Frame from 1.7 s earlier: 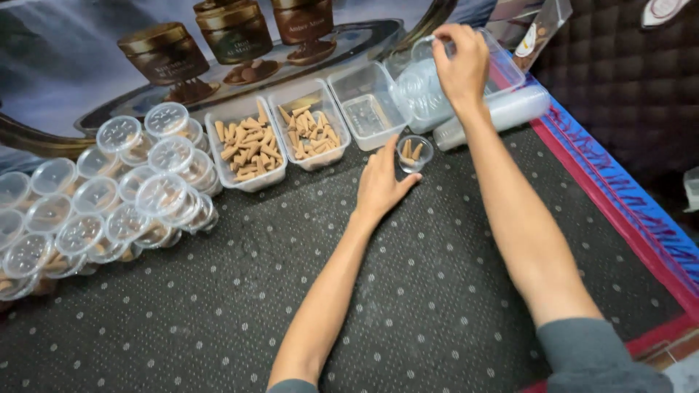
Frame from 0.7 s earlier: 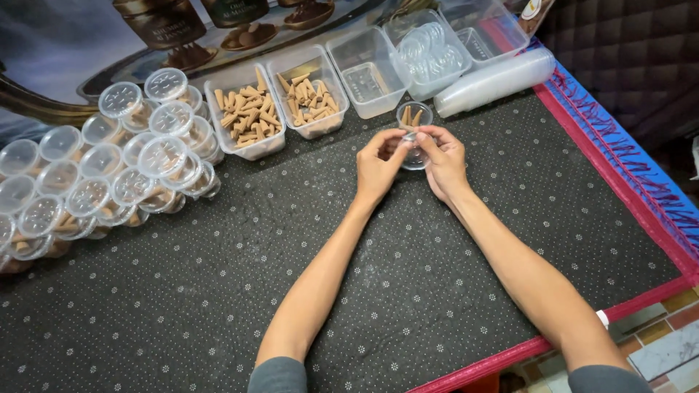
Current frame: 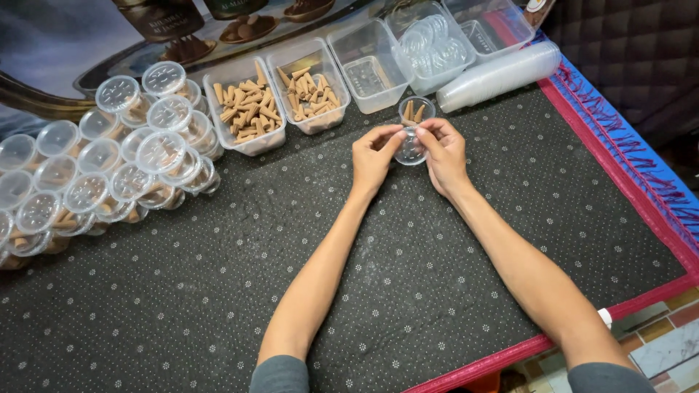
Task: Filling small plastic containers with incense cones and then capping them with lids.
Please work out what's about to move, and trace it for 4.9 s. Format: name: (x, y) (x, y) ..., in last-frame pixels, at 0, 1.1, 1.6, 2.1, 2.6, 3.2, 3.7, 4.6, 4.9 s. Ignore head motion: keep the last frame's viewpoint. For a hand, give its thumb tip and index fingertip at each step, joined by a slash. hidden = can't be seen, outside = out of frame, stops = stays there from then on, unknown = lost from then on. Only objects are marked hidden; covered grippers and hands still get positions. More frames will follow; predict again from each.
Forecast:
small clear plastic cup with incense cones: (415, 112) (415, 112) (415, 112) (415, 112) (415, 112) (415, 112) (415, 112) (402, 136) (399, 135)
round clear plastic lid: (411, 146) (411, 144) (413, 144) (411, 147) (411, 148) (413, 150) (415, 147) (418, 123) (412, 124)
left hand: (405, 132)/(402, 123) (407, 132)/(403, 121) (414, 136)/(410, 120) (411, 135)/(409, 127) (408, 136)/(407, 128) (412, 138)/(409, 128) (407, 133)/(406, 126) (417, 141)/(402, 122) (411, 142)/(395, 120)
right hand: (416, 130)/(419, 122) (417, 129)/(419, 121) (416, 128)/(420, 121) (409, 133)/(408, 121) (415, 135)/(407, 125) (415, 134)/(409, 125) (420, 132)/(414, 124) (416, 132)/(413, 111) (409, 137)/(405, 116)

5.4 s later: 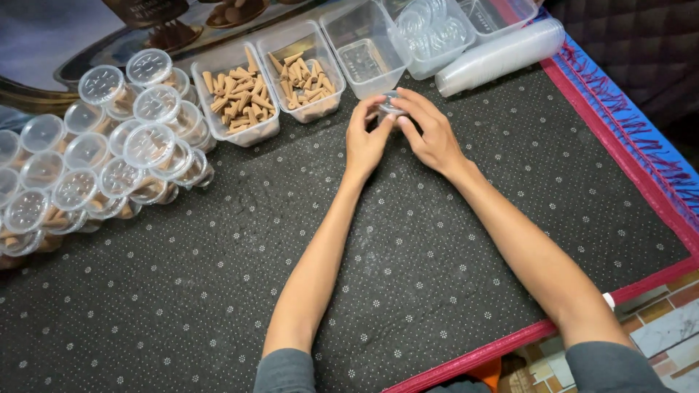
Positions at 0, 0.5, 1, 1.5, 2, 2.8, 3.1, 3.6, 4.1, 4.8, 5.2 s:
left hand: (394, 116)/(386, 96) (379, 105)/(371, 96) (375, 101)/(365, 87) (385, 103)/(373, 81) (370, 99)/(369, 86) (385, 106)/(380, 82) (371, 98)/(376, 87) (373, 101)/(373, 87) (372, 100)/(372, 88) (372, 99)/(373, 91) (377, 102)/(368, 83)
right hand: (399, 117)/(390, 99) (400, 108)/(389, 95) (390, 113)/(396, 91) (393, 108)/(399, 89) (390, 111)/(399, 96) (388, 122)/(399, 92) (387, 122)/(398, 91) (388, 118)/(398, 97) (388, 116)/(396, 96) (388, 124)/(394, 96) (385, 128)/(394, 97)

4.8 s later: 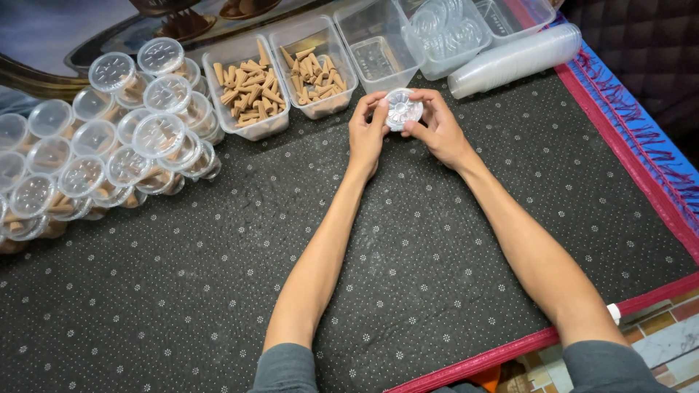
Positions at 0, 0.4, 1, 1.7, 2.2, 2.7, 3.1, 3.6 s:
small clear plastic cup with incense cones: (401, 114) (400, 113) (402, 113) (401, 112) (368, 105) (142, 97) (44, 120) (82, 129)
round clear plastic lid: (401, 109) (401, 108) (403, 109) (402, 108) (368, 99) (138, 91) (38, 113) (76, 122)
left hand: (386, 99)/(388, 91) (391, 102)/(383, 83) (403, 110)/(387, 79) (392, 104)/(384, 84) (370, 118)/(356, 83) (157, 121)/(117, 84) (62, 133)/(31, 114) (103, 137)/(76, 122)
right hand: (401, 125)/(408, 97) (398, 129)/(408, 98) (398, 131)/(409, 95) (400, 128)/(410, 97) (377, 122)/(381, 91) (166, 117)/(146, 72) (84, 124)/(64, 100) (97, 128)/(92, 114)

